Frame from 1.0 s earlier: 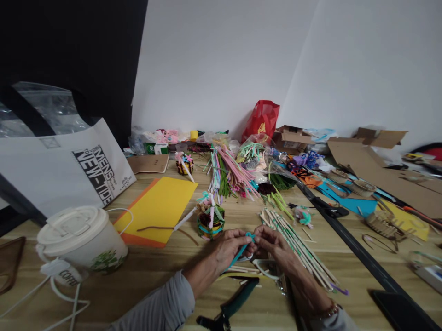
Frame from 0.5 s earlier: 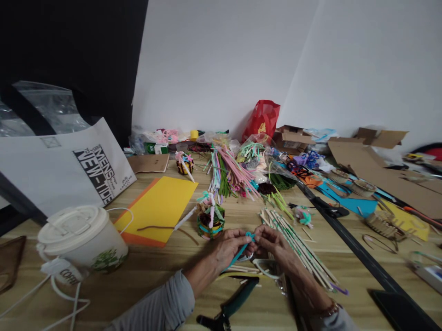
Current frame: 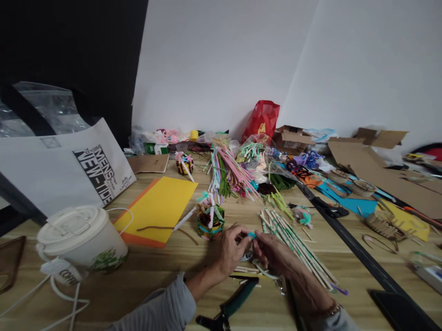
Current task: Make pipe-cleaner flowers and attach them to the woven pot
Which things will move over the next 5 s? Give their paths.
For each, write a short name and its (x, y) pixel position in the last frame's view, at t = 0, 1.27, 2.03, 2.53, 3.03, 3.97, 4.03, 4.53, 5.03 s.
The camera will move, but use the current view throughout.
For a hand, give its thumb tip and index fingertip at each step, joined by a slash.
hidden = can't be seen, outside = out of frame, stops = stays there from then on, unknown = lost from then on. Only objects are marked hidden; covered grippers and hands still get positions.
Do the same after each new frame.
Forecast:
turquoise pipe cleaner: (251, 235) (249, 238) (249, 241) (251, 241) (251, 240) (248, 226) (248, 226) (250, 236) (252, 237)
left hand: (250, 238)/(251, 240) (255, 239)/(253, 239) (253, 246)/(251, 247) (255, 242)/(254, 244) (255, 243)/(252, 243) (251, 226)/(247, 228) (250, 225)/(247, 229) (251, 227)/(247, 232) (252, 227)/(250, 233)
right hand: (254, 231)/(255, 251) (258, 234)/(257, 245) (255, 243)/(254, 246) (257, 241)/(258, 245) (255, 240)/(258, 246) (245, 245)/(243, 251) (246, 245)/(244, 251) (251, 248)/(250, 251) (250, 247)/(252, 247)

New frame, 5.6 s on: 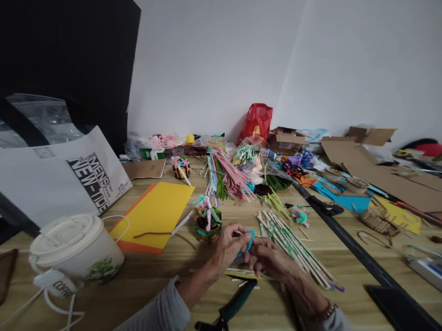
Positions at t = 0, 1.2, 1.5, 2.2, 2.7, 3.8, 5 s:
right hand: (249, 248)/(245, 253) (249, 239)/(251, 239) (251, 236)/(250, 237) (249, 238)/(252, 241) (248, 240)/(251, 241) (249, 239)/(250, 242) (252, 240)/(252, 244)

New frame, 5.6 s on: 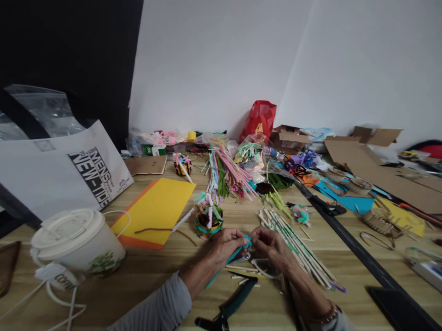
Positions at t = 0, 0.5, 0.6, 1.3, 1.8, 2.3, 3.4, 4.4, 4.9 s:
left hand: (251, 240)/(245, 243) (250, 239)/(246, 241) (249, 237)/(246, 239) (249, 243)/(246, 243) (250, 237)/(247, 239) (252, 240)/(249, 242) (252, 241)/(250, 239) (252, 249)/(250, 250) (256, 244)/(250, 245)
right hand: (251, 238)/(253, 243) (252, 236)/(252, 240) (252, 236)/(251, 238) (252, 242)/(252, 245) (256, 228)/(254, 246) (253, 239)/(253, 245) (254, 233)/(253, 237) (255, 246)/(255, 248) (254, 239)/(255, 243)

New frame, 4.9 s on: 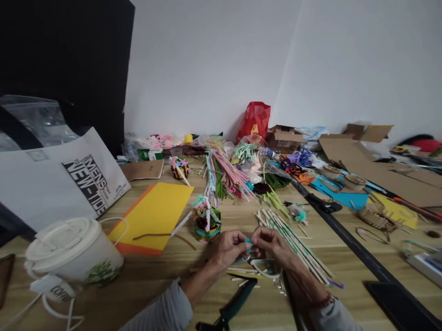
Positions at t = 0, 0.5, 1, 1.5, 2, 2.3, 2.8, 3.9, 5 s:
turquoise pipe cleaner: (248, 244) (247, 237) (247, 233) (247, 234) (248, 234) (246, 236) (246, 239) (245, 239) (251, 240)
left hand: (254, 245)/(249, 246) (247, 235)/(246, 240) (241, 222)/(247, 235) (240, 223)/(247, 236) (240, 223)/(248, 237) (245, 230)/(246, 236) (245, 231)/(245, 239) (245, 235)/(244, 238) (252, 240)/(247, 242)

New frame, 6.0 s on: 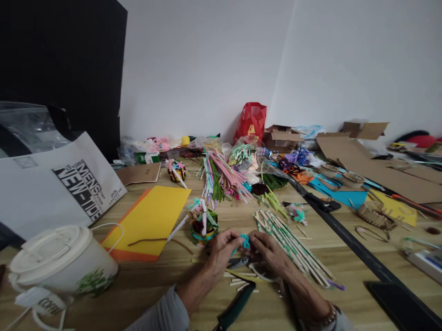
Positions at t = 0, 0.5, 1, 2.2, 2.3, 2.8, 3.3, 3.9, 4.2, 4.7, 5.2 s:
turquoise pipe cleaner: (245, 242) (244, 242) (246, 244) (247, 251) (247, 251) (246, 249) (246, 248) (248, 248) (248, 248) (245, 252) (246, 249)
left hand: (247, 240)/(242, 243) (246, 238)/(241, 242) (249, 241)/(246, 244) (248, 249)/(242, 247) (248, 249)/(243, 246) (248, 248)/(242, 246) (248, 246)/(242, 245) (247, 248)/(247, 250) (251, 246)/(246, 248) (248, 250)/(245, 248) (247, 245)/(245, 247)
right hand: (248, 238)/(249, 250) (247, 240)/(247, 243) (248, 244)/(249, 243) (250, 248)/(249, 249) (250, 248)/(249, 247) (249, 246)/(248, 250) (252, 242)/(251, 245) (250, 243)/(251, 249) (250, 243)/(250, 248) (249, 246)/(251, 252) (249, 241)/(252, 251)

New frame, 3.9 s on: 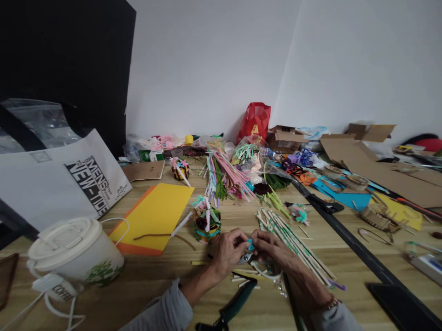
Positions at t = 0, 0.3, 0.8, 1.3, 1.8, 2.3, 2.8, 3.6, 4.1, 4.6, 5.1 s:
left hand: (249, 245)/(249, 247) (254, 243)/(248, 245) (250, 247)/(247, 246) (249, 242)/(247, 244) (249, 241)/(246, 244) (249, 244)/(245, 245) (248, 237)/(244, 238) (251, 243)/(247, 244) stops

